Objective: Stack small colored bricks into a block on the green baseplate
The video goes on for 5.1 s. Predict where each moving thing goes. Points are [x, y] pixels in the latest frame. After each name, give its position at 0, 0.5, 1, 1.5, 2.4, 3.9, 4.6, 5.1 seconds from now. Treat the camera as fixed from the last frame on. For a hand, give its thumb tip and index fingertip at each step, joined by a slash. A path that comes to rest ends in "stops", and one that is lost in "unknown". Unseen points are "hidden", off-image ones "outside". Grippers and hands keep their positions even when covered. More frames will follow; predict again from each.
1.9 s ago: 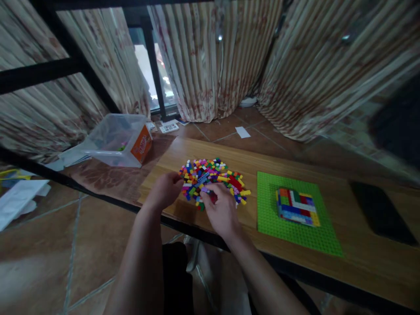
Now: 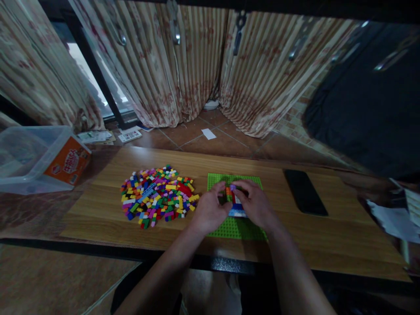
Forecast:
left hand: [230, 204]/[227, 183] [229, 204]/[228, 182] [233, 202]/[234, 189] [227, 199]/[228, 187] [151, 190]/[152, 190] [219, 189]/[221, 179] [221, 192]/[227, 182] [224, 194]/[229, 180]
right hand: [234, 189]/[229, 185] [233, 190]/[228, 187] [235, 191]/[228, 188] [234, 191]/[230, 186] [230, 190]/[228, 185] [239, 185]/[234, 183] [242, 185]/[237, 184] [238, 196]/[235, 187]

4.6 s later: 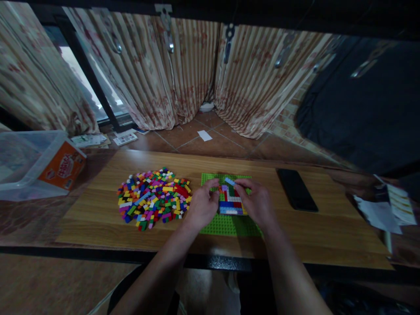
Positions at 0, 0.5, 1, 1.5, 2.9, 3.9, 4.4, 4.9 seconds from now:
small light purple brick: [224, 187] [224, 187] [224, 187] hidden [213, 182] hidden hidden hidden
left hand: [217, 192]/[222, 182] [219, 194]/[224, 181] [220, 194]/[222, 179] [225, 190]/[228, 189] [214, 182]/[215, 179] [223, 186]/[224, 189] [212, 181]/[215, 182] [195, 177]/[198, 184]
right hand: [237, 185]/[232, 184] [233, 196]/[230, 188] [228, 195]/[229, 187] [230, 193]/[228, 187] [233, 187]/[226, 185] [229, 189]/[224, 187] [244, 182]/[239, 181] [226, 185]/[222, 184]

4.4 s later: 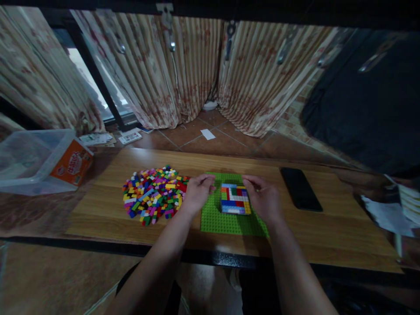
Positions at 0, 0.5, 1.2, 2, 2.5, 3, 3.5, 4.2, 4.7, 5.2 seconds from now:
small light purple brick: hidden hidden hidden hidden hidden hidden hidden hidden [213, 185] [239, 179]
long red brick: hidden hidden [184, 183] [225, 184] [229, 188] stops
left hand: [214, 179]/[217, 180] [198, 174]/[201, 181] [177, 186]/[182, 185] [217, 182]/[212, 193] [222, 187]/[224, 185] [223, 186]/[228, 187] [224, 186]/[228, 187] [220, 176]/[222, 181] [206, 164]/[221, 173] [210, 171]/[213, 176]
right hand: [246, 180]/[241, 179] [228, 183]/[224, 181] [229, 182]/[225, 180] [232, 186]/[227, 183] [234, 188]/[231, 187] [235, 187]/[234, 184] [234, 187]/[232, 183] [241, 183]/[240, 177] [218, 190]/[214, 184] [239, 182]/[236, 180]

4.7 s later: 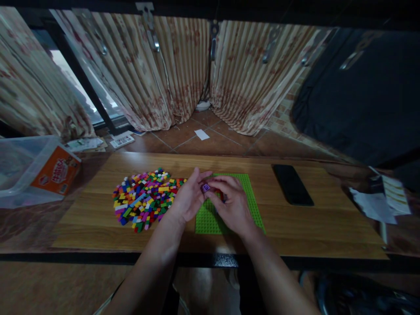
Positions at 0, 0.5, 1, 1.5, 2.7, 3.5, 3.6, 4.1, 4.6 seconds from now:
small light purple brick: [205, 187] [231, 179] [234, 188] [228, 189] [222, 194] stops
left hand: [197, 166]/[213, 174] [201, 173]/[205, 178] [213, 184]/[214, 185] [215, 187]/[216, 187] [221, 190]/[223, 186] [210, 178]/[212, 178] [202, 174]/[205, 175] [166, 164]/[172, 166] [175, 170]/[180, 173]
right hand: [210, 192]/[206, 186] [230, 182]/[228, 180] [234, 189]/[233, 187] [230, 191]/[228, 188] [224, 191]/[224, 187] [240, 178]/[241, 176] [242, 176]/[243, 175] [195, 204]/[185, 201] [195, 205]/[186, 199]

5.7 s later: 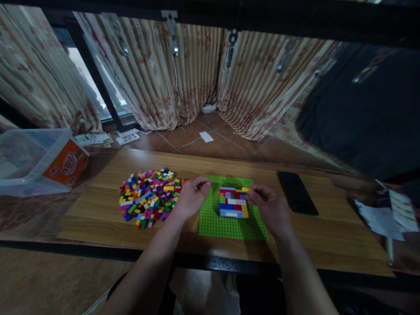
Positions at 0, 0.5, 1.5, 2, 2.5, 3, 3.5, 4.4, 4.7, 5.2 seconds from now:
yellow brick: [245, 190] [234, 193] stops
yellow brick: [192, 184] [192, 184] [192, 184] [197, 181] [202, 176] [227, 189] [238, 190] [224, 196] [224, 195] [225, 199]
left hand: [211, 184]/[214, 185] [217, 188]/[219, 186] [230, 192]/[233, 189] [194, 184]/[197, 181] [203, 178]/[204, 177] [226, 193]/[230, 189] [223, 191]/[226, 186] [220, 197]/[223, 202] [220, 197]/[224, 201] [224, 193]/[224, 200]
right hand: [247, 191]/[248, 190] [238, 194]/[236, 193] [235, 195]/[236, 192] [238, 192]/[237, 191] [255, 182]/[251, 185] [237, 188]/[235, 184] [240, 192]/[238, 190] [228, 200]/[225, 203] [224, 202]/[222, 205] [246, 189]/[244, 192]

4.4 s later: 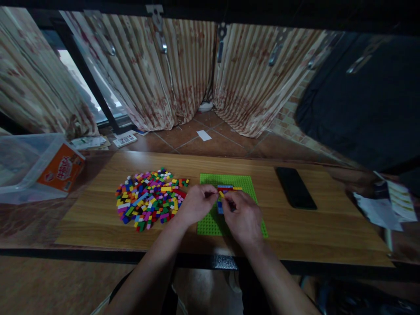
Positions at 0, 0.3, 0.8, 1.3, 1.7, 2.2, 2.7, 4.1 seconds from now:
left hand: [217, 195]/[221, 201] [218, 195]/[222, 200] [221, 191]/[221, 199] [221, 192]/[221, 197] [207, 181]/[205, 194] [170, 169]/[174, 178] [173, 172]/[175, 182] [208, 189]/[206, 191]
right hand: [226, 198]/[222, 201] [222, 200]/[220, 203] [244, 187]/[241, 189] [239, 187]/[236, 190] [239, 185]/[238, 187] [191, 213]/[185, 215] [188, 212]/[184, 212] [240, 186]/[233, 185]

